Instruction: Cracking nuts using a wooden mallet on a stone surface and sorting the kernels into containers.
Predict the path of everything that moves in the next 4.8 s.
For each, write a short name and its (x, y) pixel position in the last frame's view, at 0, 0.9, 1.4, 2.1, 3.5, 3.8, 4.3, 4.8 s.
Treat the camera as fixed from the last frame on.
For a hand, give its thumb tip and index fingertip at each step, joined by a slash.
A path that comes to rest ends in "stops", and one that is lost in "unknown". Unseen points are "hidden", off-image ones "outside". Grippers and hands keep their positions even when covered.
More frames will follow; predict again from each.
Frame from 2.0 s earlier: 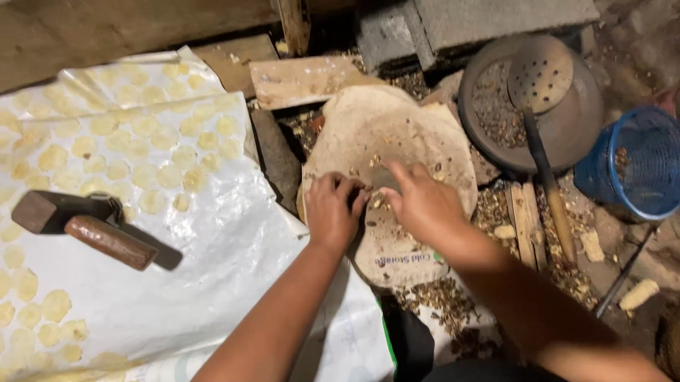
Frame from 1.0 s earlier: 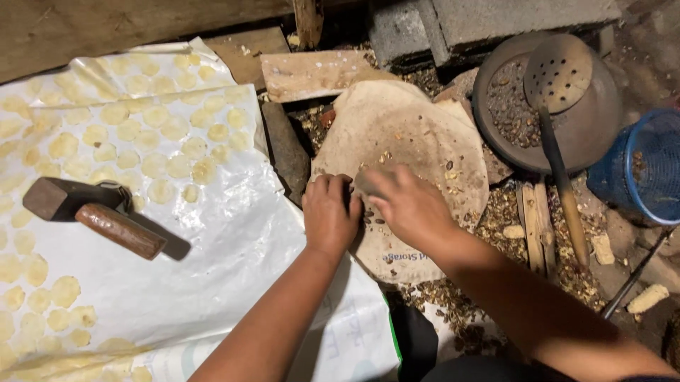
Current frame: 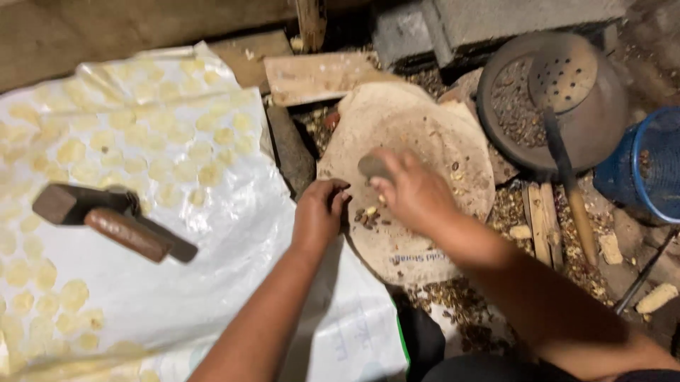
rounded grey stone: (376, 168) (424, 172) (391, 166) (418, 139) (433, 151) stops
left hand: (348, 192)/(347, 185) (390, 193)/(384, 189) (354, 186)/(352, 179) (353, 199)/(354, 184) (336, 174)/(339, 182) (337, 181)/(340, 188) (360, 183)/(357, 184) (365, 186)/(364, 187)
right hand: (377, 180)/(370, 153) (423, 184)/(428, 156) (391, 181)/(383, 155) (417, 165)/(408, 134) (417, 214)/(420, 209) (387, 200)/(386, 196) (390, 213)/(383, 207) (387, 183)/(388, 177)

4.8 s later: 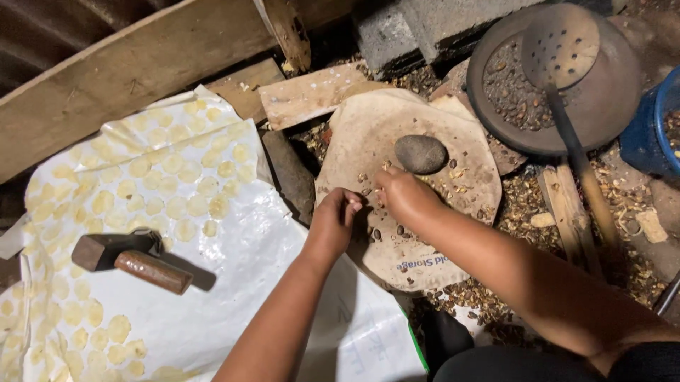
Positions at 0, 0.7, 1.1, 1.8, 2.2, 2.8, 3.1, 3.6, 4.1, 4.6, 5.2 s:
square-headed mallet with wooden handle: (130, 259) (130, 259) (130, 259) (112, 251) (103, 264) (76, 272) (87, 275) (89, 282) (87, 278) (67, 297) (19, 291)
handful of pale nut kernels: hidden (373, 217) (243, 271) (45, 353) hidden hidden hidden hidden hidden hidden hidden
left hand: (356, 202)/(356, 202) (359, 194)/(380, 196) (259, 271)/(268, 260) (16, 341)/(25, 336) (118, 280)/(122, 273) (82, 312)/(80, 305) (86, 307)/(88, 300) (86, 300)/(55, 297) (77, 319)/(72, 304) (74, 318)/(55, 304) (97, 303)/(86, 296)
right hand: (381, 194)/(380, 188) (406, 220)/(373, 189) (375, 225)/(353, 197) (107, 267)/(138, 247) (109, 277)/(135, 267) (80, 290)/(110, 268) (94, 289)/(120, 272) (97, 293)/(120, 279) (91, 291)/(116, 270) (74, 306)/(94, 285) (30, 312)/(59, 292)

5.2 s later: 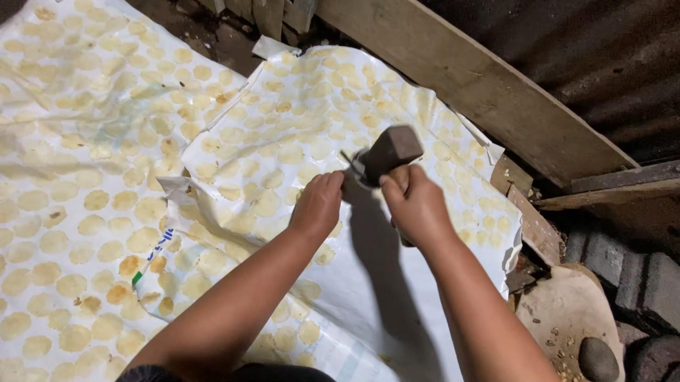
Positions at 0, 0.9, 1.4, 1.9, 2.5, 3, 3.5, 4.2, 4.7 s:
square-headed mallet with wooden handle: (394, 163) (374, 185) (429, 201) (398, 194) (378, 218) (383, 214) (384, 198) (352, 200) (417, 246)
left hand: (338, 190)/(342, 179) (313, 195)/(311, 189) (352, 201)/(360, 195) (305, 194)/(312, 189) (330, 209)/(335, 183) (311, 211)/(319, 195) (315, 203)/(321, 160) (315, 209)/(309, 177) (322, 179)/(316, 146)
right hand: (380, 181)/(399, 189) (374, 195)/(388, 194) (406, 225)/(420, 235) (383, 221)/(402, 222) (389, 232)/(405, 225) (379, 230)/(397, 225) (369, 223)/(384, 225) (355, 227)/(373, 225) (420, 272)/(436, 264)

